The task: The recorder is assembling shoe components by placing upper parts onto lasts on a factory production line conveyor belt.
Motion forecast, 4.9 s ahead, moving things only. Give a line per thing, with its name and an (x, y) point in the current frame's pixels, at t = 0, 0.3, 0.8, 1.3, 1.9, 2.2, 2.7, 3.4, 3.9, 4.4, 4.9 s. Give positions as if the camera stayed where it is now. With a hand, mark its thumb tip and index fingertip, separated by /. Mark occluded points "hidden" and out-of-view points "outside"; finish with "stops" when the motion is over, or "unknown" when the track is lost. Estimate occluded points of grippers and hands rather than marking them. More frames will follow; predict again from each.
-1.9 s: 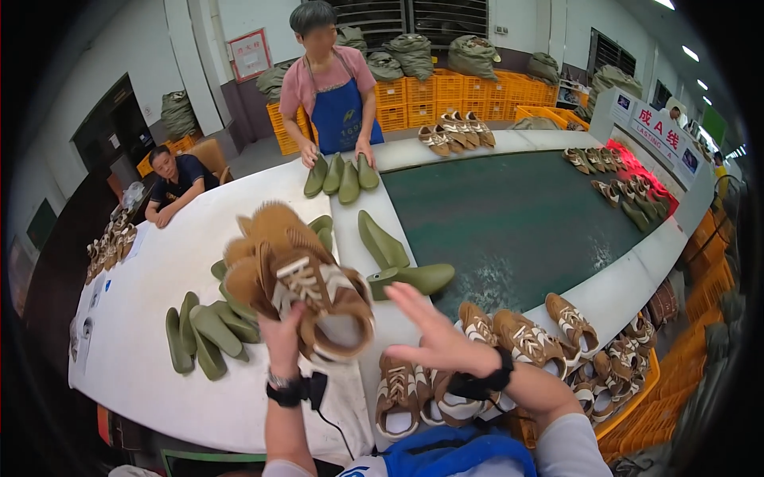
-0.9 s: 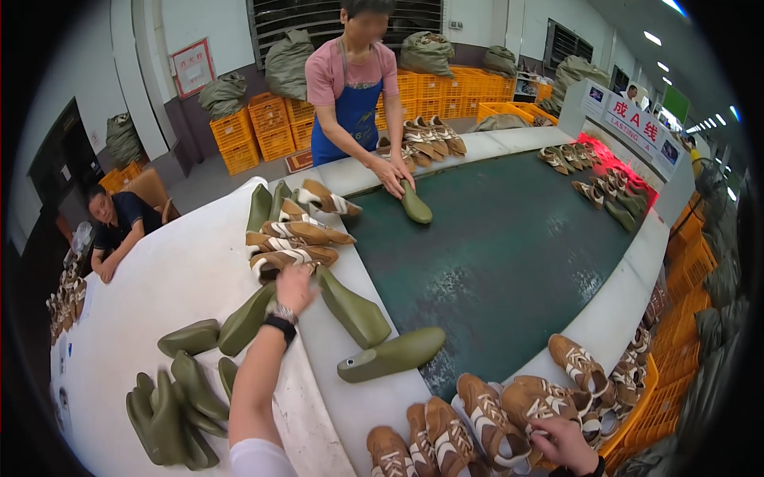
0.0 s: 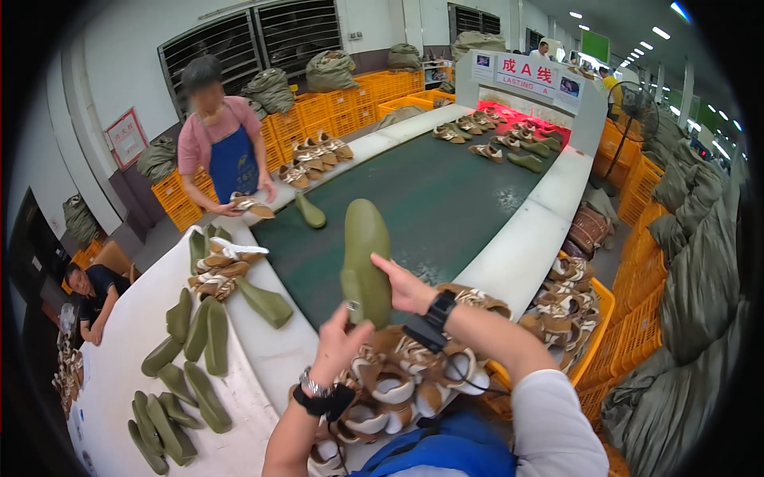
green shoe last: (365, 262) (387, 240) (395, 249) (369, 265) (383, 257) stops
brown shoe upper with white stripes: (412, 349) (412, 349) (412, 349) (412, 349) (415, 341) (402, 322) (359, 293) (346, 324) (347, 267) (344, 249) (344, 249)
left hand: (371, 323)/(361, 305) (411, 374)/(399, 344) (439, 376)/(423, 348) (431, 389)/(424, 348) (431, 364)/(403, 340) (385, 353)/(381, 338) (359, 331)/(337, 313) (271, 315)/(280, 311) (284, 387)/(285, 382) (284, 323)/(256, 309) (281, 313)/(254, 308)
right hand: (380, 250)/(361, 257) (395, 227)/(375, 245) (396, 269)/(384, 258) (372, 281)/(366, 274) (441, 347)/(436, 337) (439, 328)/(434, 320) (399, 353)/(395, 341) (410, 298)/(376, 320) (362, 282)/(360, 275) (351, 289)/(341, 281) (434, 304)/(429, 298)

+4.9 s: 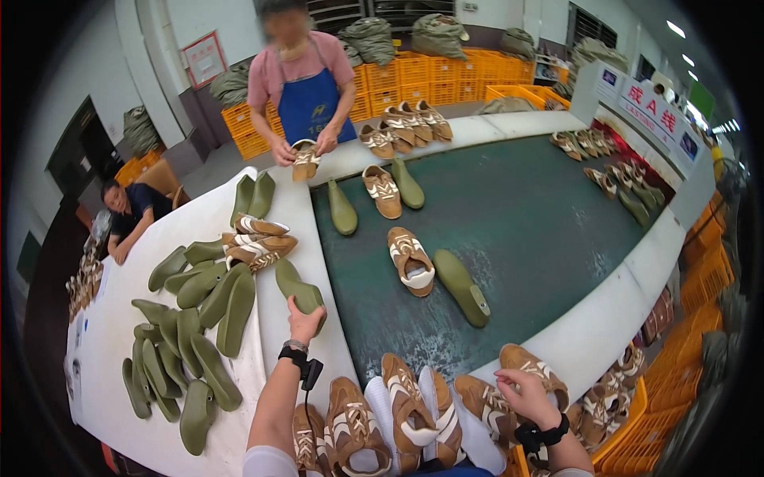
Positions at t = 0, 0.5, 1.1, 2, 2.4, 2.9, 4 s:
green shoe last: (300, 292) (384, 307) hidden hidden (404, 310) stops
brown shoe upper with white stripes: (408, 405) (416, 404) (402, 383) (393, 434) (373, 424) (352, 304) (366, 298)
brown shoe upper with white stripes: hidden (496, 413) (496, 413) (496, 413) (496, 413) (496, 413) (463, 409)
left hand: (321, 310)/(291, 293) (397, 333)/(379, 307) (394, 419)/(367, 371) (363, 446)/(376, 436) (349, 420)/(347, 406) (289, 459)/(271, 443) (474, 449)/(460, 410)
right hand: (499, 387)/(496, 377) (417, 454)/(416, 423) (404, 457)/(401, 450) (412, 451)/(412, 442) outside/(372, 469) (364, 323)/(358, 308) (469, 470)/(477, 460)

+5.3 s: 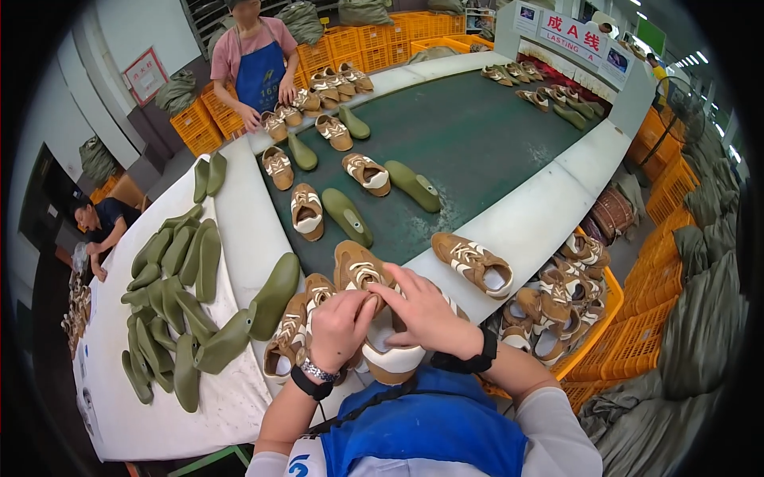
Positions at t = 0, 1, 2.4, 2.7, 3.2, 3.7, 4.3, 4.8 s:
brown shoe upper with white stripes: (376, 308) (354, 328) (355, 358) (368, 328) (451, 284) (434, 264) (456, 288) (456, 288)
green shoe last: (275, 295) (275, 295) (275, 295) (275, 295) (275, 294) (262, 282) stops
left hand: (372, 302)/(366, 296) (353, 338)/(354, 322) (330, 331)/(346, 342) (328, 316)/(327, 295) (268, 316)/(252, 305) (259, 297)/(244, 287) (256, 301)/(244, 294) (256, 301)/(245, 295)
right hand: (398, 321)/(383, 289) (373, 332)/(355, 308) (374, 334)/(365, 324) (387, 306)/(383, 290) (465, 297)/(455, 288) (455, 280)/(444, 271) (512, 285)/(507, 267) (542, 316)/(550, 297)

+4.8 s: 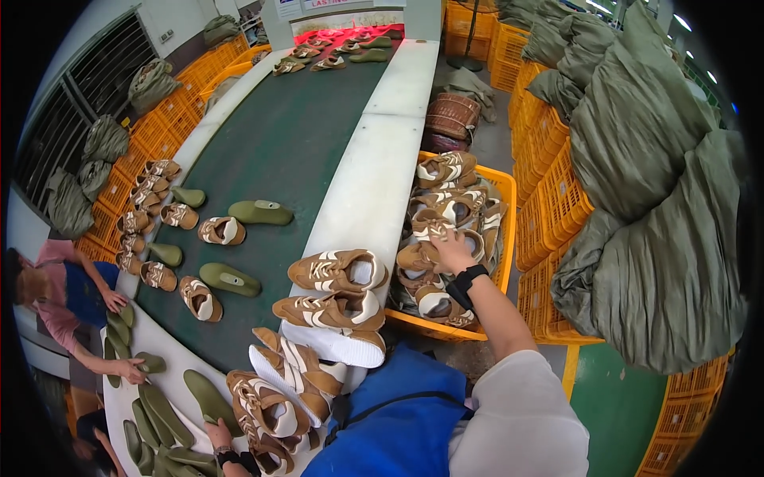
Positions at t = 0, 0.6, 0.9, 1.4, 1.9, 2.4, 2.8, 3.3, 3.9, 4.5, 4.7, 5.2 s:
brown shoe upper with white stripes: (439, 252) (286, 313) (261, 362) (242, 345) (241, 334) (240, 370) (228, 375) (245, 370) (235, 379) (237, 427) (233, 440) (232, 439)
left hand: (220, 420)/(210, 422) (224, 380)/(198, 347) (256, 417)/(228, 386) (291, 408)/(256, 387) (250, 368)/(231, 354) (238, 390)/(230, 381) (234, 397)/(226, 390) (262, 388)/(232, 362) (230, 384)/(212, 374) (219, 418)/(200, 411) (225, 431)/(205, 421) (222, 422)/(206, 412)
right hand: (437, 260)/(432, 237) (352, 272)/(338, 266) (283, 292)/(289, 297) (277, 294)/(274, 270) (290, 368)/(269, 332) (261, 370)/(232, 357) (250, 370)/(237, 373) (251, 358)/(250, 364) (247, 376)/(222, 364) (236, 393)/(235, 385) (245, 402)/(244, 397) (243, 394)/(243, 387)

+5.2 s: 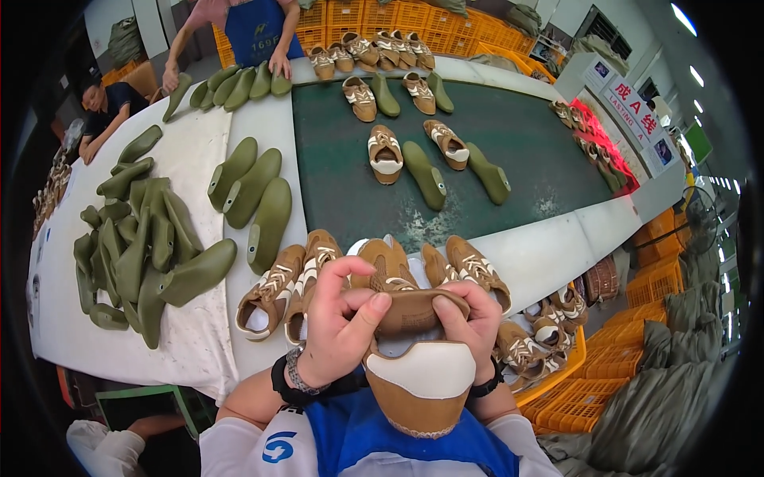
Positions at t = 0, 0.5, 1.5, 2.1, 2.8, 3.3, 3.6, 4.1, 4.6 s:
brown shoe upper with white stripes: (406, 334) (502, 290) (480, 264) (299, 278) (309, 140) (316, 140) (333, 148) stops
green shoe last: (270, 225) (271, 226) (348, 197) (348, 197) (348, 197) (348, 197) (355, 190) (365, 196) (370, 194)
left hand: (384, 299)/(368, 268) (267, 250)/(260, 223) (325, 232)/(328, 208) (329, 330)/(314, 288) (284, 329)/(272, 309) (280, 350)/(267, 328) (282, 351)/(277, 339) (269, 337)/(253, 321) (273, 343)/(258, 331)
right hand: (433, 301)/(433, 295) (520, 286)/(518, 278) (504, 265)/(503, 253) (342, 323)/(342, 301) (322, 176)/(324, 163) (327, 176)/(324, 168) (345, 203)/(350, 192) (370, 210)/(370, 196) (373, 211)/(373, 192)

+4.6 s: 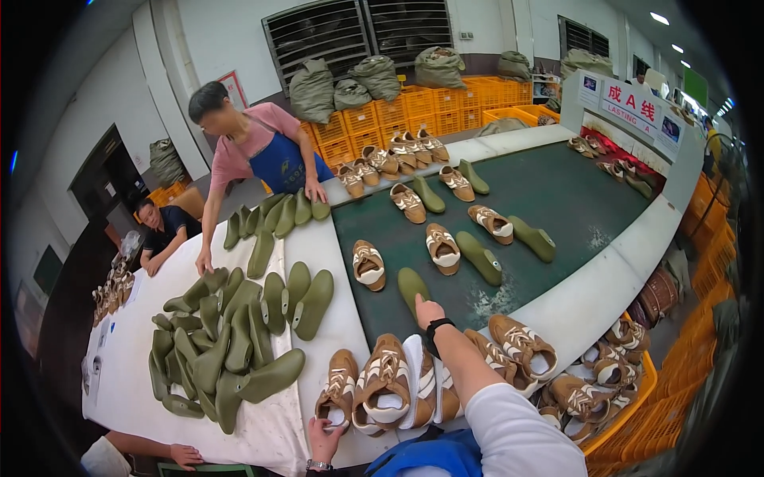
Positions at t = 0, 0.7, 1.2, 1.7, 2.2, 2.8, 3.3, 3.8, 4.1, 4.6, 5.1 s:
brown shoe upper with white stripes: (337, 390) (337, 390) (343, 402) (354, 383) (399, 397) (419, 427) (412, 423) (484, 336) (489, 350) (480, 350) (473, 340)
green shoe last: (271, 376) (271, 376) (271, 376) (271, 376) (271, 376) (271, 376) (271, 376) (271, 376) (284, 384) (358, 382) (358, 382)
green shoe last: hidden hidden hidden hidden hidden hidden hidden (243, 326) (243, 326) (243, 326) (255, 347)
left hand: (344, 432)/(330, 423) (325, 421)/(312, 412) (332, 412)/(329, 401) (344, 399)/(338, 399) (367, 392)/(370, 385) (399, 403)/(407, 412) (397, 398)/(403, 408) (321, 366)/(305, 346) (276, 395)/(264, 383) (316, 357)/(296, 344) (299, 380)/(277, 359)
right hand: (423, 310)/(420, 293) (426, 357)/(417, 340) (424, 410)/(417, 403) (367, 394)/(349, 372) (387, 390)/(388, 386) (427, 405)/(427, 402) (424, 399)/(425, 395) (507, 342)/(497, 331) (503, 359)/(496, 341) (491, 358)/(483, 343) (435, 367)/(428, 357)

